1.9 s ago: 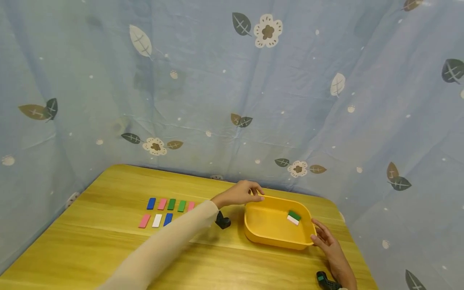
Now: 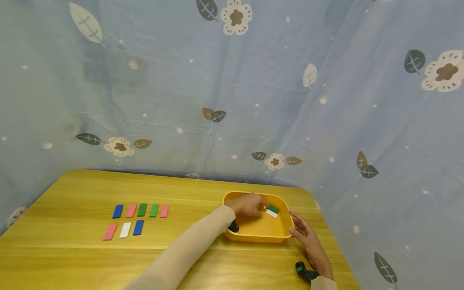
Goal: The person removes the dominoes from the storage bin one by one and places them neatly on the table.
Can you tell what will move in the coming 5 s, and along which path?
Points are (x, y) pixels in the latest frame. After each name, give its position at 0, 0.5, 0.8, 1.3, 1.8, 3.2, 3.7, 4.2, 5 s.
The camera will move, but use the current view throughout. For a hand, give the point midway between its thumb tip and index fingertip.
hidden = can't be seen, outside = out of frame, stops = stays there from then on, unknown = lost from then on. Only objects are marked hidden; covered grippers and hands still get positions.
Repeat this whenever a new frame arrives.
white domino: (271, 213) (271, 213) (271, 214) (270, 218) (270, 218) (269, 210) (255, 205) (228, 204) (189, 215)
left hand: (264, 212) (264, 214) (265, 215) (263, 221) (268, 220) (266, 213) (254, 207) (227, 206) (188, 216)

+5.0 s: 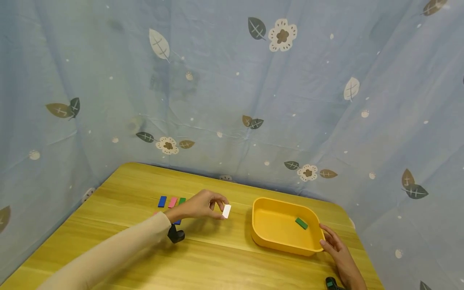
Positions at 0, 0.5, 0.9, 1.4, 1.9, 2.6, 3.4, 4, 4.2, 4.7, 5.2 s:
white domino: (226, 211) (208, 215) (197, 218) (189, 219) stops
left hand: (224, 212) (206, 217) (195, 221) (186, 223) (188, 220) (230, 210) (271, 205) (291, 209) (296, 210) (299, 215) (295, 223)

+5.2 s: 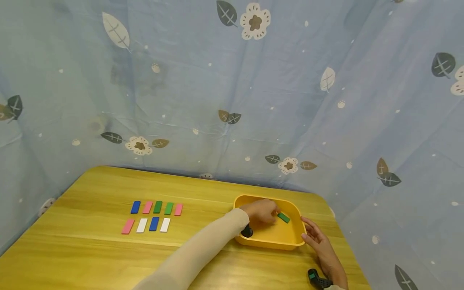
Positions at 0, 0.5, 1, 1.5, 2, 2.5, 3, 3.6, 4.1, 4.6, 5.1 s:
green domino: (283, 217) (285, 222) (283, 226) (283, 227) (283, 223) (280, 217) (267, 212) (243, 211) (215, 214) (191, 222) (177, 226)
left hand: (277, 218) (277, 220) (276, 229) (282, 228) (282, 224) (277, 218) (266, 214) (241, 212) (212, 216) (189, 223) (174, 227)

